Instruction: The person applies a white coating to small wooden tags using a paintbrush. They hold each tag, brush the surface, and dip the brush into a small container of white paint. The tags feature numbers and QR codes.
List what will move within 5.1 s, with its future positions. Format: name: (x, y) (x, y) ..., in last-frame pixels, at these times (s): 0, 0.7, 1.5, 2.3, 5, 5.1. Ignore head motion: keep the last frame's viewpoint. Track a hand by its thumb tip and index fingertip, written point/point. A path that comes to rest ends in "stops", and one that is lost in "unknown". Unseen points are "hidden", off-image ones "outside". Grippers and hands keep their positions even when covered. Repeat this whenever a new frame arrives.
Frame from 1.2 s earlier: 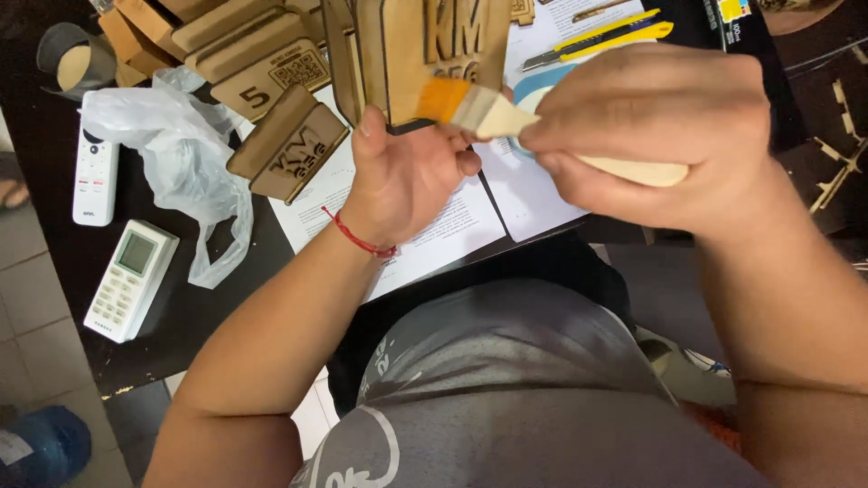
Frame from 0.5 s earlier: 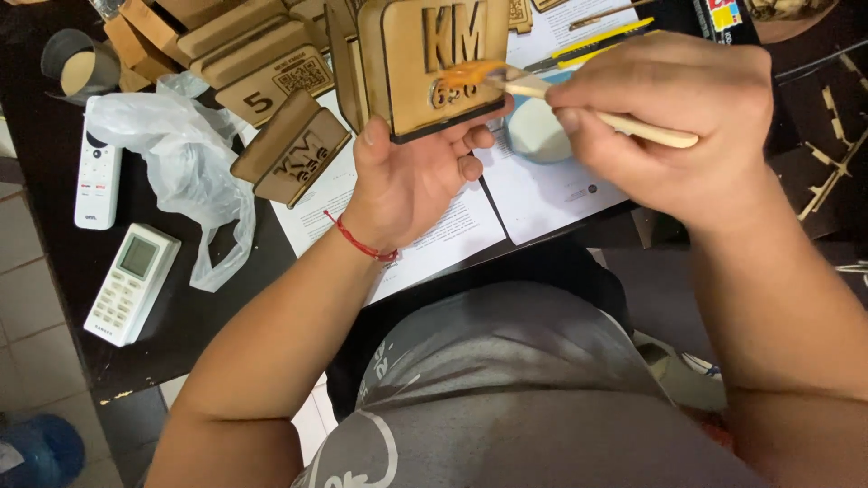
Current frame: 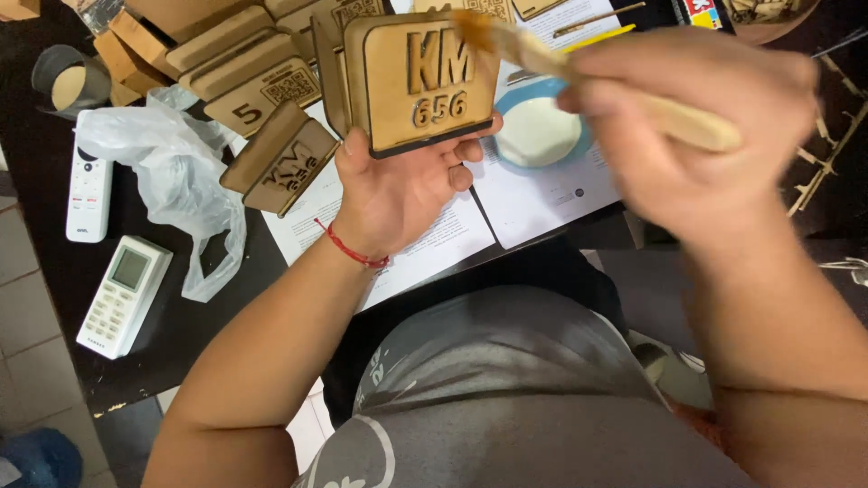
wooden paintbrush with orange bristles: (567, 70) (530, 161) (518, 88) (582, 126) (598, 130) (592, 134)
left hand: (352, 136)/(469, 98) (339, 128)/(465, 104) (338, 136)/(461, 104) (357, 119)/(457, 89) (368, 118)/(448, 81) (370, 118)/(449, 82)
right hand: (578, 84)/(571, 88) (536, 183)/(530, 163) (541, 116)/(533, 99) (586, 165)/(563, 125) (626, 156)/(611, 131) unknown

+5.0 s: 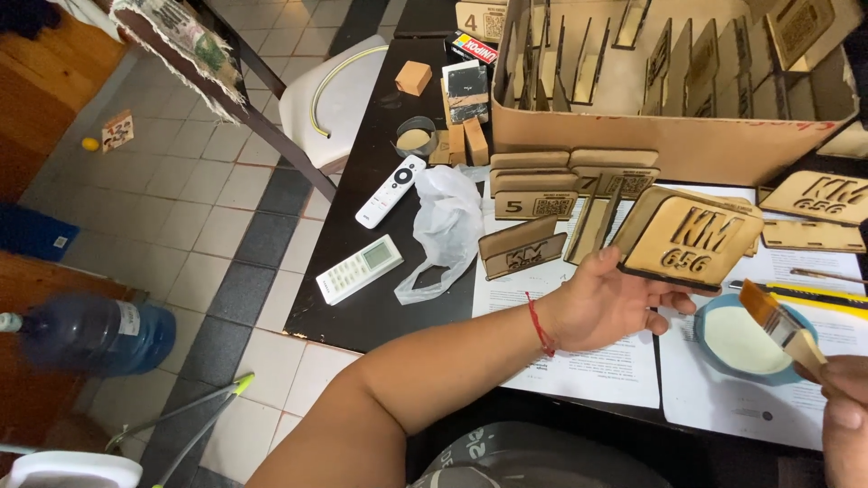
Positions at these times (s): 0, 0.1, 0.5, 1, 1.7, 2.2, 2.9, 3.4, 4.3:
wooden KM 656 tag stand: (689, 240) (690, 242) (664, 222) (673, 233) (666, 225) (671, 225) (676, 235) (672, 237) (674, 253)
wooden paintbrush with orange bristles: (816, 363) (812, 362) (789, 358) (745, 326) (789, 307) (783, 306) (781, 320) (765, 298) outside
left hand: (617, 249)/(692, 255) (618, 250)/(692, 256) (598, 236)/(677, 263) (608, 244)/(682, 244) (607, 256)/(671, 234) (609, 251)/(671, 233) (612, 257)/(683, 241) (609, 253)/(688, 245) (610, 266)/(688, 251)

